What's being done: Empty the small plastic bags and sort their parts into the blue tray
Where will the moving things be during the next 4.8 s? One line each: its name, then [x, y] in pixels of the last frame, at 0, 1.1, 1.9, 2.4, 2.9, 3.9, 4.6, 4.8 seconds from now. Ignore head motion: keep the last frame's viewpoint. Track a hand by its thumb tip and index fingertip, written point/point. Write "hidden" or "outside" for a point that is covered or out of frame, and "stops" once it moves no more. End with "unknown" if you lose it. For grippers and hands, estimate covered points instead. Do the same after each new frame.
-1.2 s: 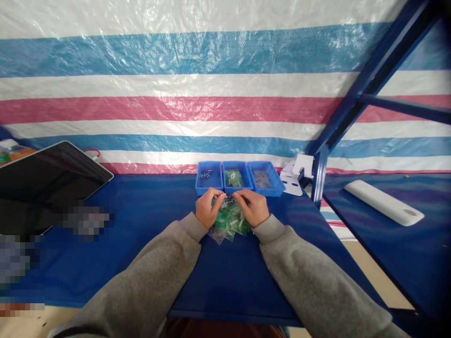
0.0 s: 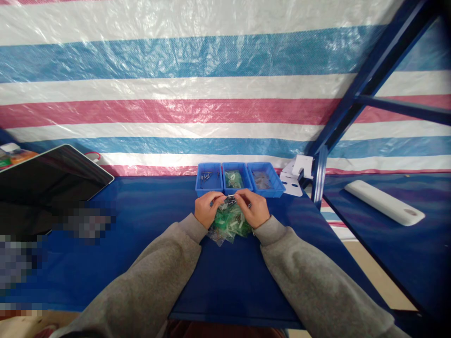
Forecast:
left hand: [225, 198]/[226, 199] [226, 200]/[225, 201] [225, 200]/[228, 196] [226, 200]/[226, 198] [223, 200]/[227, 198] [210, 177]/[214, 173] [226, 203]/[228, 203] [229, 205]/[229, 205]

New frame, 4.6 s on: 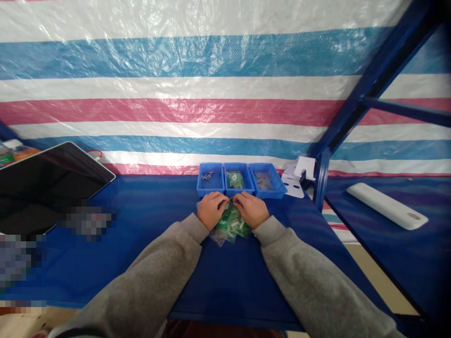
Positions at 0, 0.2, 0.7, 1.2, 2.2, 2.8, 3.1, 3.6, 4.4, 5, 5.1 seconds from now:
left hand: [227, 203]/[229, 203] [231, 205]/[230, 205] [229, 201]/[228, 203] [228, 200]/[227, 199] [228, 201]/[228, 193] [225, 198]/[225, 193] [224, 196]/[224, 193] [224, 196]/[225, 199] [222, 197]/[227, 193] stops
right hand: [236, 203]/[234, 203] [235, 203]/[234, 203] [235, 200]/[233, 199] [238, 197]/[234, 196] [239, 198]/[234, 193] [233, 207]/[228, 205] [231, 207]/[228, 206] [238, 199]/[234, 198] [235, 200]/[233, 203] [237, 199]/[233, 196] [236, 200]/[231, 197]

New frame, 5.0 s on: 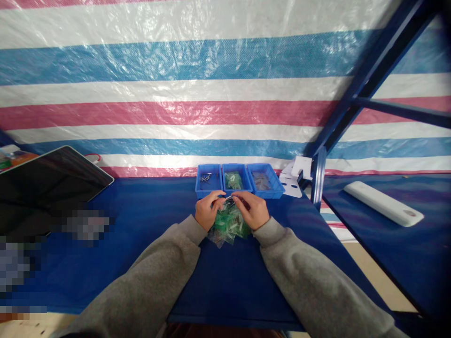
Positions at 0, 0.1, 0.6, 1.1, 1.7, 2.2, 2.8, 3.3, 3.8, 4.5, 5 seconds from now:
small dark metal screw: [228, 198] [228, 199] [227, 199] [219, 198] [208, 176] hidden hidden hidden hidden hidden hidden
left hand: [224, 199]/[227, 196] [225, 200]/[227, 197] [223, 200]/[224, 201] [221, 198]/[218, 204] [206, 173]/[209, 171] [217, 193]/[222, 192] [221, 197]/[226, 198] [227, 201]/[229, 197] [224, 198]/[226, 199] [220, 197]/[221, 198] [221, 197]/[225, 195]
right hand: [236, 201]/[231, 197] [235, 202]/[230, 198] [234, 202]/[233, 205] [235, 201]/[232, 201] [235, 201]/[232, 202] [232, 204]/[229, 202] [229, 204]/[227, 206] [240, 195]/[238, 194] [238, 197]/[237, 195] [235, 198]/[235, 201] [235, 198]/[235, 200]

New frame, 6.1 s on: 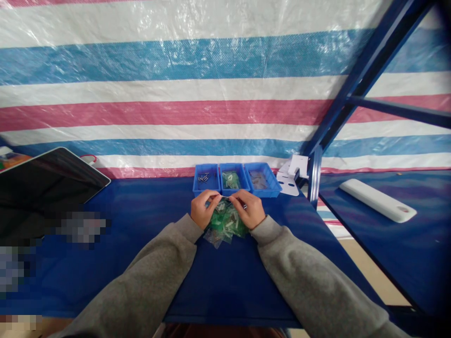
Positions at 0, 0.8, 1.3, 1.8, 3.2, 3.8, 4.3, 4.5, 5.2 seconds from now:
left hand: [221, 198]/[222, 198] [218, 197]/[222, 195] [220, 198]/[223, 193] [220, 200]/[223, 194] [208, 195]/[215, 193] [228, 205]/[227, 198] [222, 201]/[219, 191] stops
right hand: [232, 199]/[231, 202] [232, 199]/[231, 202] [233, 199]/[228, 196] [230, 202]/[226, 202] [232, 200]/[232, 201] [237, 196]/[237, 197] [231, 199]/[231, 200] [228, 204]/[228, 190] [231, 204]/[229, 195]

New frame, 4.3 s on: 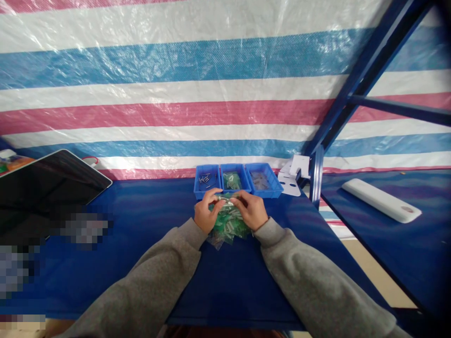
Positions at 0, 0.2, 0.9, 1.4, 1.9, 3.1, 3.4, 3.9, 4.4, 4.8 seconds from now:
left hand: [224, 202]/[220, 191] [222, 202]/[219, 198] [223, 201]/[225, 198] [225, 203]/[222, 206] [220, 200]/[226, 199] [226, 203]/[225, 200] [223, 201]/[220, 194] [219, 200]/[221, 195] [224, 202]/[223, 200] [218, 200]/[218, 198]
right hand: [233, 199]/[232, 201] [230, 205]/[230, 191] [232, 204]/[231, 195] [236, 200]/[232, 191] [237, 201]/[229, 198] [235, 200]/[232, 199] [233, 202]/[231, 204] [233, 204]/[227, 193] [235, 201]/[230, 199] [239, 203]/[226, 198]

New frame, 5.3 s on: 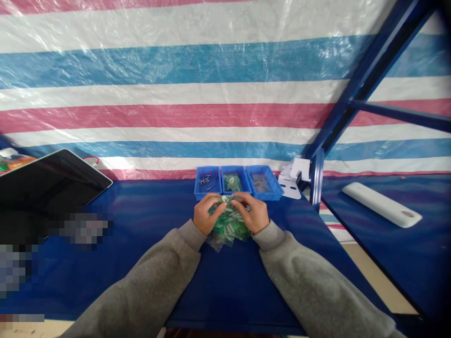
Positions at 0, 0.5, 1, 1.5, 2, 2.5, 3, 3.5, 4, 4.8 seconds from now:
small clear bag with green part: [226, 201] [226, 202] [224, 202] [223, 201] [226, 200] [225, 200] [224, 202] [225, 205] [231, 194] [233, 181]
left hand: [226, 205]/[224, 206] [222, 204]/[220, 193] [222, 202]/[222, 192] [221, 204]/[222, 216] [223, 204]/[221, 203] [218, 202]/[214, 199] [225, 206]/[224, 200] [218, 201]/[220, 199] [210, 196]/[213, 204] [212, 197]/[216, 203]
right hand: [234, 202]/[232, 196] [237, 203]/[229, 199] [238, 201]/[232, 195] [238, 204]/[227, 196] [232, 204]/[234, 208] [239, 202]/[229, 196] [234, 202]/[231, 202] [233, 205]/[226, 199] [237, 194]/[237, 200] [234, 205]/[231, 204]

